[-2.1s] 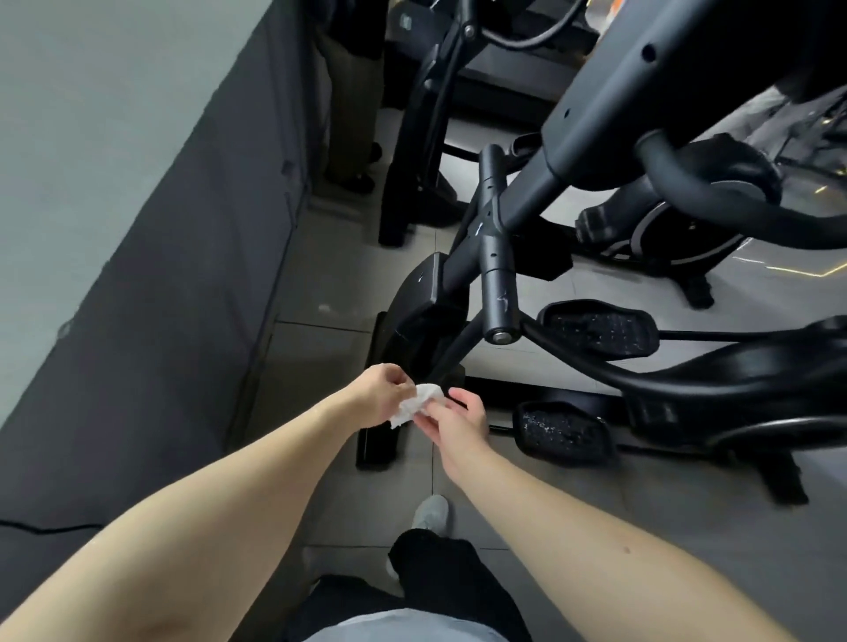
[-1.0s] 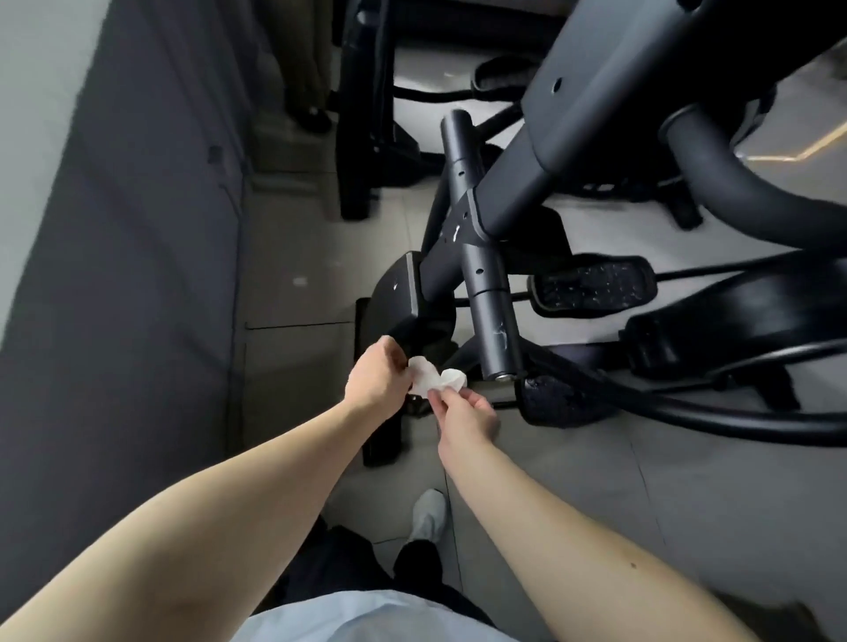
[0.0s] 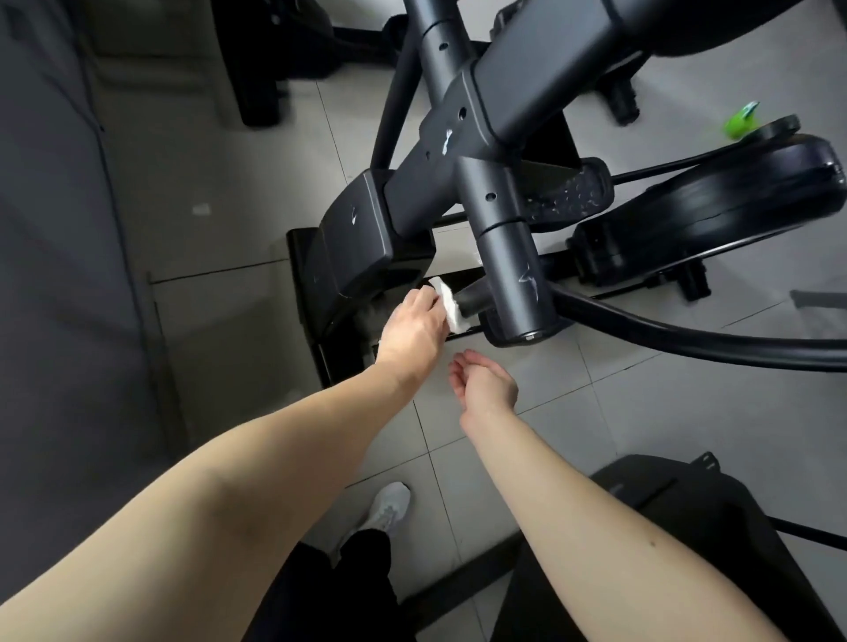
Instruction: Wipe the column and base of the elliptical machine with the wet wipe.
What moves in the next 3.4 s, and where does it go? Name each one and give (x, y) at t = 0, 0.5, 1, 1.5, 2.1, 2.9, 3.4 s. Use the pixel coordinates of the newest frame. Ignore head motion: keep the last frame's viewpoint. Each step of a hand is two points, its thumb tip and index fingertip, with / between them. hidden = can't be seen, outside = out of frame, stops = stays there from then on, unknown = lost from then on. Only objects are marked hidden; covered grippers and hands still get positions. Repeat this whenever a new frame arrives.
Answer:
white wet wipe: (449, 306) (463, 312) (437, 327) (415, 342) (400, 350) (412, 341) (467, 307)
left hand: (436, 317)/(440, 313) (449, 320)/(444, 280) (429, 324)/(430, 302) (411, 339)/(414, 332) (407, 349)/(404, 342) (422, 345)/(418, 341) (460, 307)/(463, 289)
right hand: (465, 379)/(461, 358) (467, 384)/(463, 366) (442, 371)/(436, 356) (434, 380)/(436, 372) (428, 378)/(428, 368) (441, 375)/(439, 367) (448, 385)/(441, 374)

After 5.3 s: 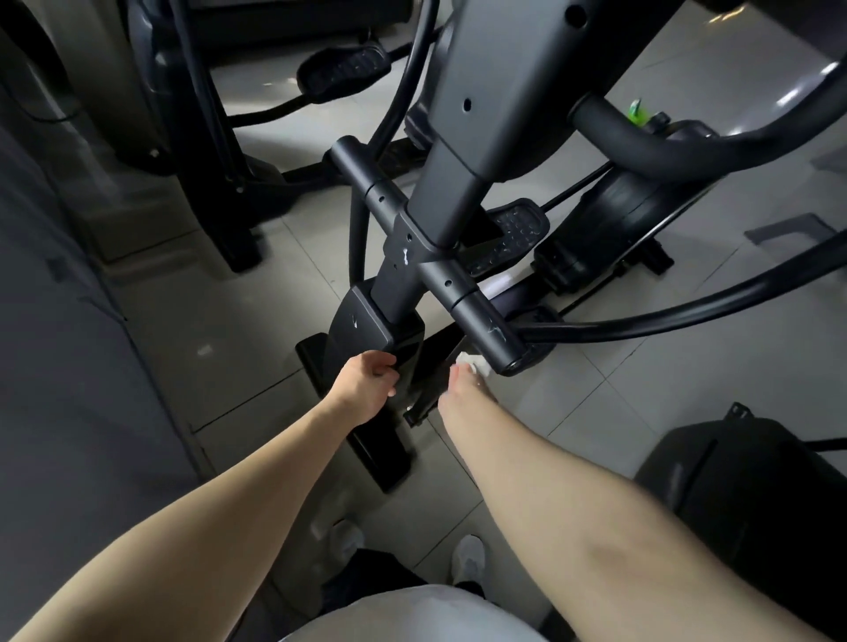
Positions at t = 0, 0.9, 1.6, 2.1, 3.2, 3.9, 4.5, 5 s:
white wet wipe: (472, 363) (504, 338) (469, 319) (476, 319) (439, 270) (441, 270) (432, 270) (459, 308)
left hand: (386, 377)/(392, 365) (462, 345)/(469, 325) (438, 325)/(438, 306) (443, 297)/(450, 289) (399, 265)/(412, 266) (411, 267)/(425, 270) (370, 232)/(383, 241) (386, 216)/(397, 223)
right hand: (462, 379)/(467, 374) (513, 346)/(502, 340) (469, 310)/(485, 309) (478, 322)/(494, 322) (451, 259)/(442, 270) (445, 282)/(442, 278) (431, 282)/(425, 275) (450, 320)/(452, 312)

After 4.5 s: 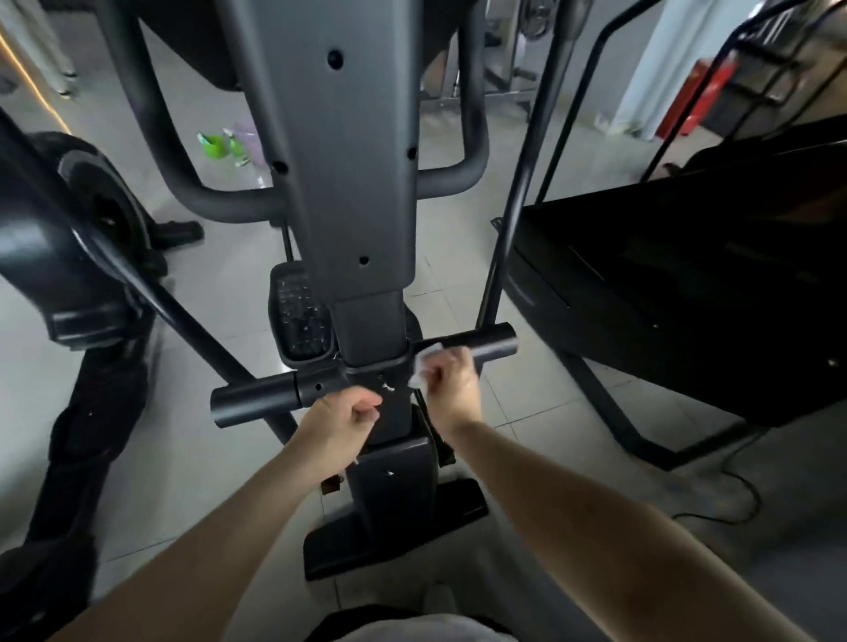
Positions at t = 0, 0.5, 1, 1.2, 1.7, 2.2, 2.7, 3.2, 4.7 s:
white wet wipe: (423, 367) (461, 359) (452, 348) (413, 364) (419, 346) (307, 376) (264, 383) (281, 412) (372, 386)
left hand: (374, 408)/(383, 399) (366, 386)/(375, 378) (356, 378)/(365, 370) (343, 381)/(353, 373) (279, 386)/(290, 372) (215, 395)/(223, 382) (171, 409)/(189, 391) (219, 402)/(240, 382) (316, 388)/(313, 372)
right hand: (436, 372)/(424, 374) (470, 370)/(463, 366) (463, 360)/(451, 356) (425, 373)/(414, 375) (423, 353)/(410, 350) (315, 391)/(301, 386) (280, 393)/(259, 404) (299, 420)/(282, 415) (384, 389)/(384, 389)

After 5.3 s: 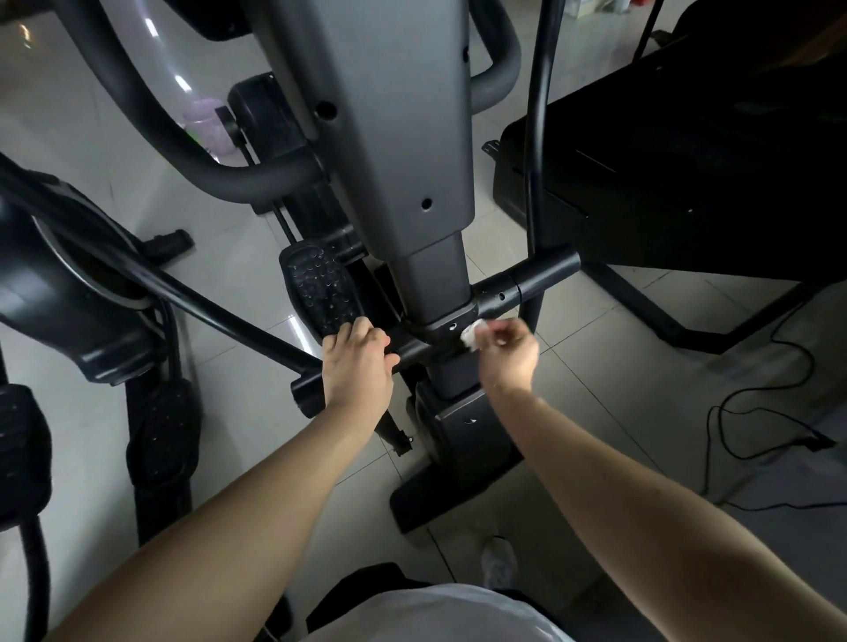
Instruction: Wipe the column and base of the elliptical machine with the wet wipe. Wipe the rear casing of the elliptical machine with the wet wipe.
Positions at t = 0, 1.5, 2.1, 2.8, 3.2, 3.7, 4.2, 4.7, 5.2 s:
white wet wipe: (471, 335) (416, 356) hidden hidden hidden hidden hidden hidden hidden
left hand: (391, 354)/(381, 342) (392, 331)/(402, 334) unknown
right hand: (475, 329)/(478, 331) (417, 355)/(409, 347) unknown

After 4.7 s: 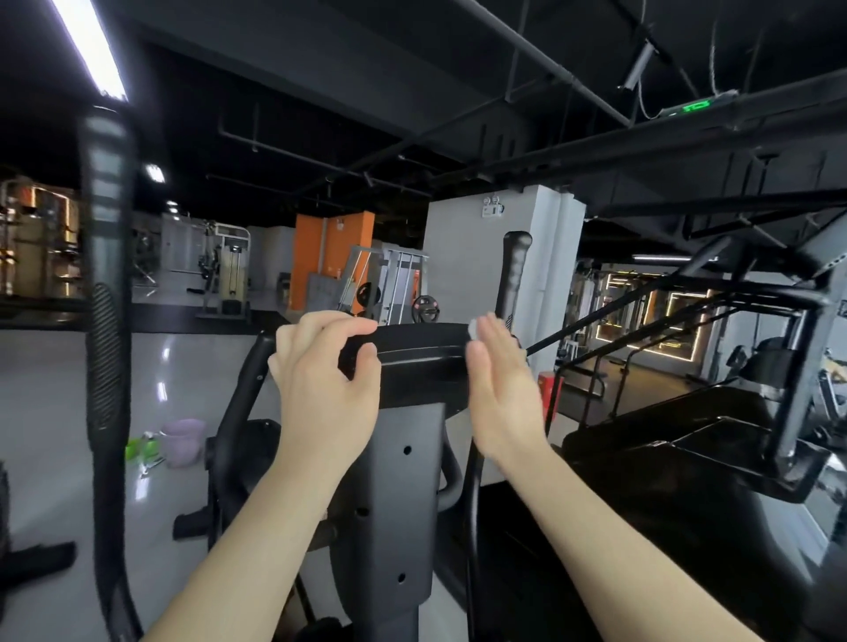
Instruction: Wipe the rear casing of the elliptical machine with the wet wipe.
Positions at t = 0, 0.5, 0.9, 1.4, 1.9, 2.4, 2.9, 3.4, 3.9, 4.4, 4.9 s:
white wet wipe: (474, 328) (322, 341) (282, 363) (306, 386) (290, 423) (284, 426) (288, 423) (304, 440) (396, 376) (511, 332) (530, 351)
left hand: (365, 347)/(376, 327) (253, 350)/(253, 327) (289, 364)/(287, 334) (310, 396)/(311, 372) (290, 429)/(299, 414) (285, 431)/(292, 419) (291, 431)/(298, 422) (292, 422)/(302, 419) (400, 399)/(411, 381) (512, 348)/(515, 335) (506, 353)/(506, 341)
right hand: (478, 341)/(469, 330) (355, 346)/(331, 323) (333, 364)/(302, 354) (397, 356)/(377, 349) (392, 376)/(370, 369) (386, 398)/(365, 392) (404, 407)/(379, 403) (413, 439)/(389, 439) (416, 406)/(405, 385) (526, 345)/(518, 333) (545, 359)/(538, 343)

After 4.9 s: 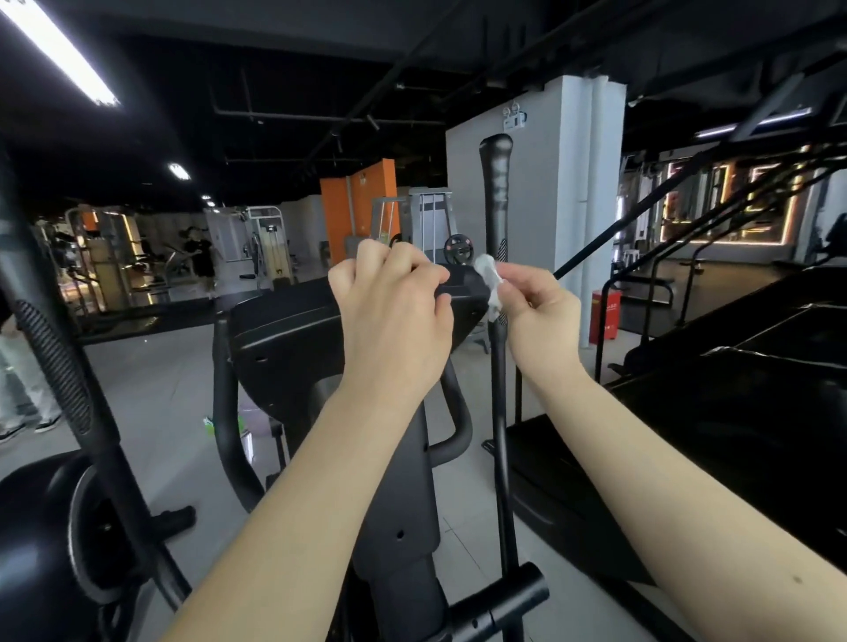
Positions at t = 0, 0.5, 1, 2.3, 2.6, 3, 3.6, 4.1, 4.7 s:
white wet wipe: (488, 281) (485, 279) (481, 307) (435, 373) (438, 386) (435, 373) (445, 346) (438, 345) (388, 320)
left hand: (439, 291)/(440, 276) (480, 286)/(472, 278) (494, 294)/(485, 285) (465, 344)/(471, 286) (464, 359)/(469, 299) (431, 360)/(444, 303) (392, 366)/(414, 310) (357, 377)/(377, 327) (289, 379)/(285, 323)
right hand: (509, 287)/(495, 269) (500, 284)/(483, 263) (489, 310)/(480, 302) (434, 381)/(437, 364) (436, 395)/(442, 381) (427, 382)/(441, 374) (445, 360)/(455, 353) (441, 356)/(449, 343) (391, 336)/(385, 330)

